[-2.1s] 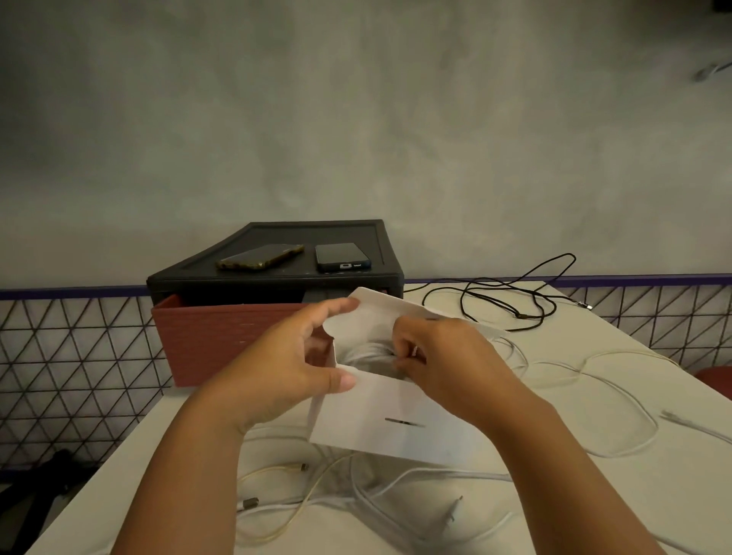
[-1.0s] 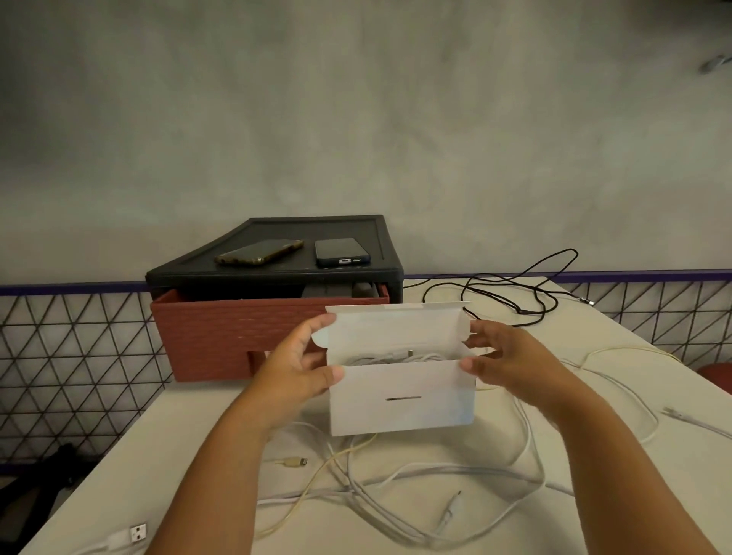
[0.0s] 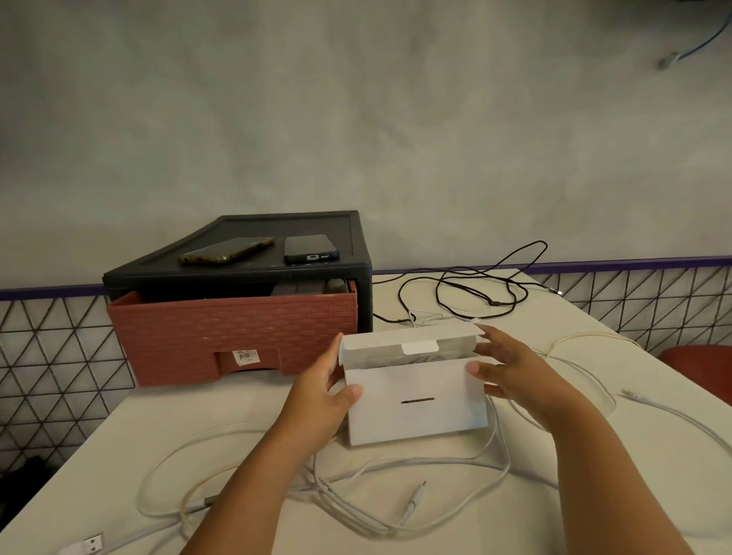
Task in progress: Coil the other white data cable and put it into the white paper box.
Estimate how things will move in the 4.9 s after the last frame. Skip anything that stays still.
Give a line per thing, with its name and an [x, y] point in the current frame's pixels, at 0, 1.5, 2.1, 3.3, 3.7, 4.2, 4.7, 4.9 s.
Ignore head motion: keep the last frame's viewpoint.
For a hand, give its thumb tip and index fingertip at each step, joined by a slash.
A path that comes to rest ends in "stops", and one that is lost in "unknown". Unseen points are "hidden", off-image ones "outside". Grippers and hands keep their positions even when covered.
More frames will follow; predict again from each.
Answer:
white paper box: [414, 389] [417, 395] [415, 399] [434, 394] outside outside outside outside
left hand: [358, 388]/[339, 330] [372, 398]/[348, 342] [378, 409]/[357, 349] [398, 416]/[377, 334] [395, 509]/[402, 513] outside outside outside
right hand: [466, 367]/[458, 330] [437, 380]/[437, 345] [421, 397]/[435, 354] [474, 396]/[473, 328] [543, 552]/[543, 472] outside/[603, 517] [628, 551]/[584, 528] [563, 536]/[542, 495]

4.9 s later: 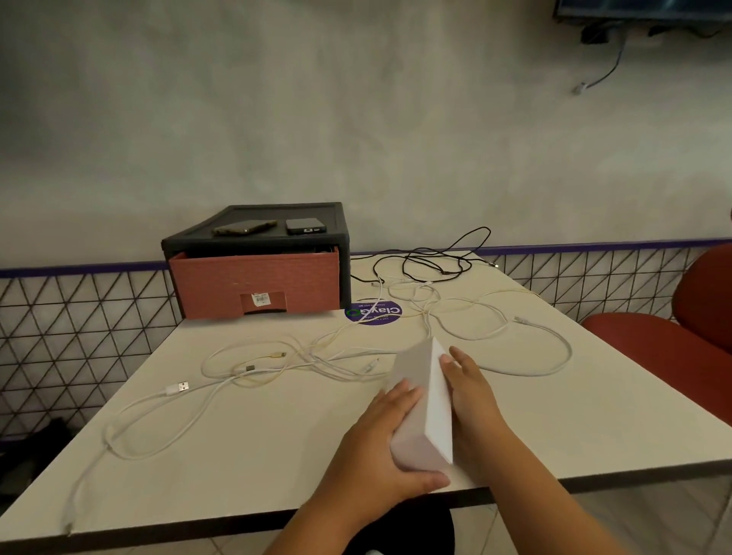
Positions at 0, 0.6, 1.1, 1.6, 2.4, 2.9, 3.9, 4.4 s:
white paper box: [424, 406] [435, 404] [408, 372] [408, 372] [408, 372] [408, 372] [408, 372] [434, 408]
red plastic drawer: [257, 283] [257, 283] [257, 283] [262, 288] [256, 307] [235, 336] [217, 348] [217, 348]
left hand: [456, 477]/[430, 382] [449, 443]/[437, 382] [304, 281]/[308, 282] [253, 266]/[264, 292] [233, 288]/[255, 306] [190, 326]/[229, 345] [297, 381]/[280, 403] [451, 450]/[422, 371]
right hand: [441, 357]/[438, 348] [441, 359]/[428, 346] [378, 294]/[377, 276] [332, 237]/[334, 224] [330, 238]/[337, 229] [329, 240]/[337, 231] [388, 306]/[387, 310] [419, 351]/[419, 343]

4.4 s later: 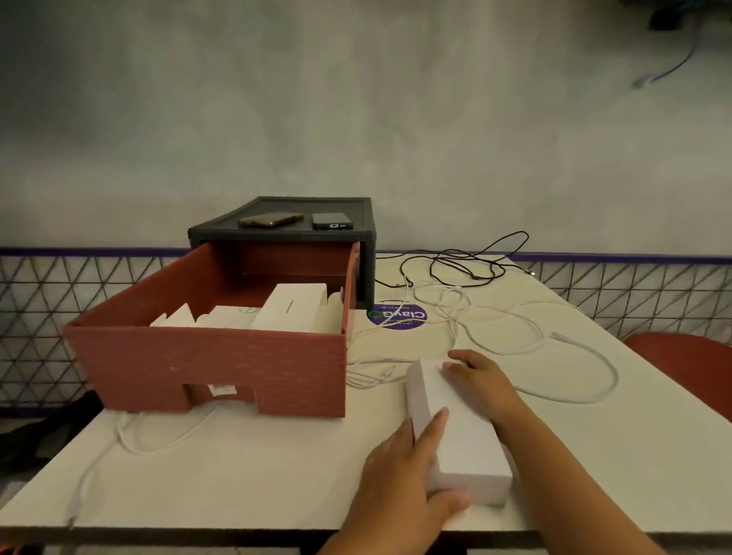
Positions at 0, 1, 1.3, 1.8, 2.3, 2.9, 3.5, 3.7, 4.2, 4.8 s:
white paper box: [457, 429] [243, 250] [226, 269] [224, 287] [225, 282] [210, 264] [201, 264] [201, 264] [201, 264] hidden
red plastic drawer: [223, 343] [223, 343] [223, 343] [223, 343] [223, 343] [223, 343] [227, 342] [239, 331] [273, 292] [278, 280]
left hand: [474, 482]/[447, 390] [226, 227]/[239, 227] [199, 266]/[214, 247] [174, 262]/[190, 250] [173, 269]/[186, 255] [189, 280]/[182, 258] [160, 340]/[197, 285] [174, 329]/[195, 284] [218, 267]/[221, 268] [234, 278]/[220, 236]
right hand: [444, 364]/[444, 355] [236, 242]/[244, 249] [234, 258]/[242, 266] [237, 283]/[248, 284] [235, 294]/[242, 301] [193, 287]/[206, 271] [269, 330]/[302, 292] [296, 315]/[317, 290] [329, 267]/[341, 275] [340, 259]/[346, 245]

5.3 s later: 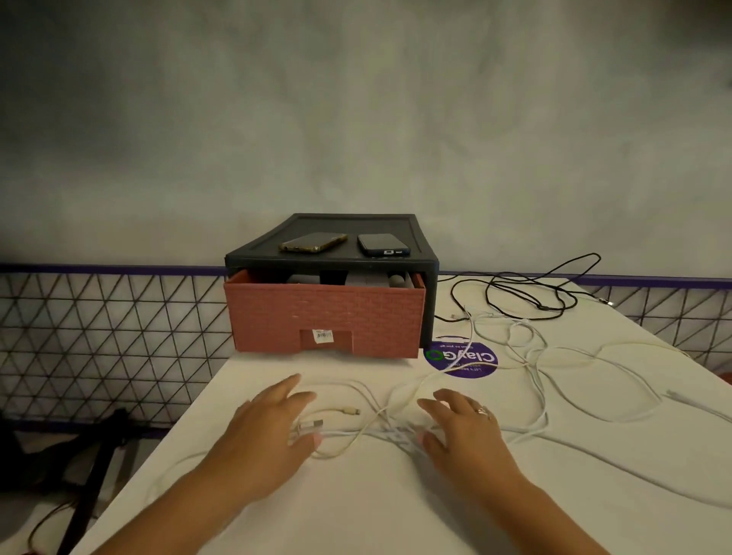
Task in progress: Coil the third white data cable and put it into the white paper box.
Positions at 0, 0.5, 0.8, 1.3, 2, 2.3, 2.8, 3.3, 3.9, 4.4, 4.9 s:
thick white data cable: [509, 430] [509, 430] [509, 430] [509, 430] [470, 490] outside [526, 513] [566, 516] [588, 459] [481, 372] [504, 348]
white cable with large USB plug: [366, 434] [380, 433] [396, 448] [395, 448] [409, 453] [423, 429] [453, 417] stops
white cable with small metal plug: [360, 389] [372, 406] [385, 408] [425, 447] stops
left hand: [326, 424]/[319, 378] [274, 481]/[296, 467] [297, 479]/[331, 457] [341, 495]/[353, 476] [321, 440]/[324, 449] [317, 408]/[324, 409] [338, 453]/[314, 482] [361, 444]/[371, 469] [460, 377]/[482, 404] [351, 330]/[363, 306] [396, 336]/[417, 340]
right hand: [421, 434]/[416, 424] [457, 434]/[451, 433] [470, 389]/[460, 390] [427, 426]/[422, 415] [485, 442]/[503, 401] [484, 518]/[509, 510] [583, 413]/[598, 437] [505, 451]/[500, 432] [479, 391]/[476, 362] [402, 416]/[415, 428] [412, 411]/[416, 423]

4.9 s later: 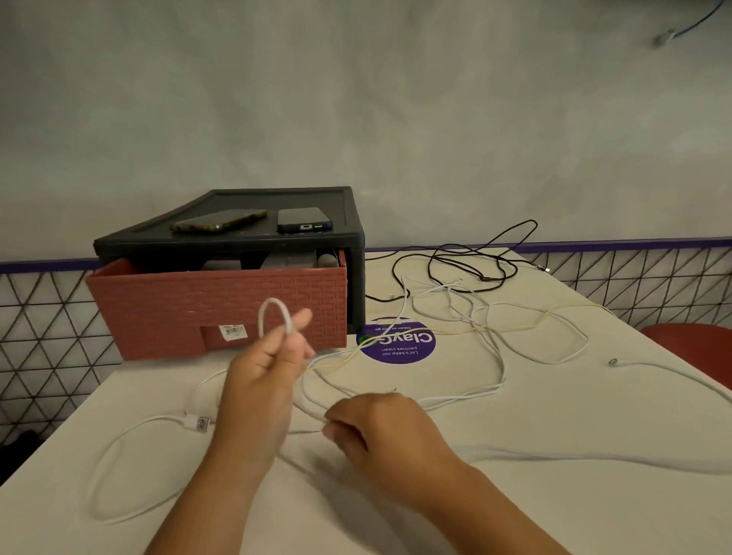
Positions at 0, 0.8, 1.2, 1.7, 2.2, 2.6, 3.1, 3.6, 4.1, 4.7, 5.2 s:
thick white data cable: [300, 383] [362, 397] [359, 377] [357, 384] [383, 380] [393, 366] [366, 382] [377, 405] [301, 347] [338, 355] [372, 385]
left hand: [300, 328]/[325, 331] [363, 380]/[367, 394] [340, 360]/[352, 363] [326, 357]/[342, 372] [357, 369]/[379, 384] [357, 361]/[379, 369] [352, 388]/[362, 371] [366, 371]/[358, 406] [288, 321]/[303, 311] [362, 362]/[354, 321] [390, 357]/[392, 387]
right hand: [322, 419]/[332, 430] [362, 378]/[381, 396] [383, 350]/[392, 384] [378, 354]/[388, 398] [390, 349]/[386, 374] [419, 327]/[419, 354] [384, 351]/[402, 380] [407, 332]/[408, 357] [375, 387]/[392, 404] [346, 399]/[350, 403] [419, 350]/[407, 340]

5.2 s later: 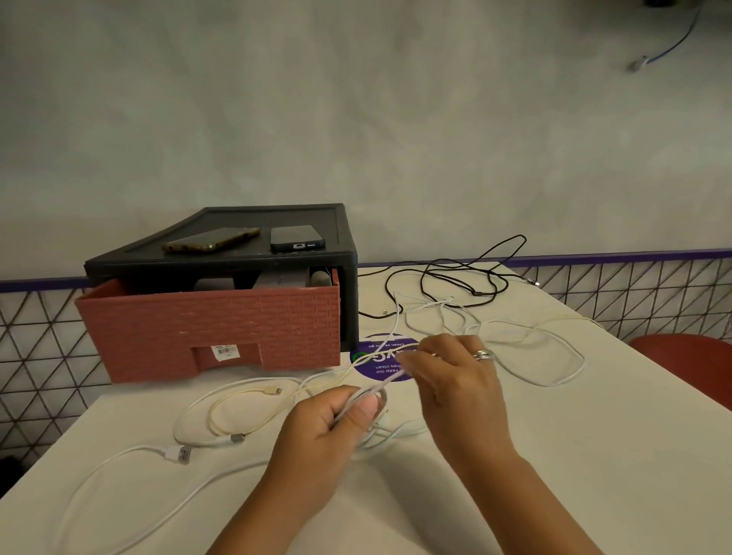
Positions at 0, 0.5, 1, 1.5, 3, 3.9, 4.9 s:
thick white data cable: [366, 406] [320, 376] [282, 372] [287, 373] [326, 384] [363, 408] [304, 377]
left hand: [382, 379]/[386, 409] [286, 349]/[317, 372] [246, 352]/[261, 357] [249, 345]/[266, 359] [289, 359]/[301, 370] [370, 395]/[402, 402] [260, 343]/[266, 383]
right hand: [413, 369]/[400, 360] [502, 324]/[492, 307] [536, 344]/[532, 346] [523, 367]/[518, 380] [417, 353]/[417, 364] [355, 440]/[371, 450] [389, 400]/[399, 422]

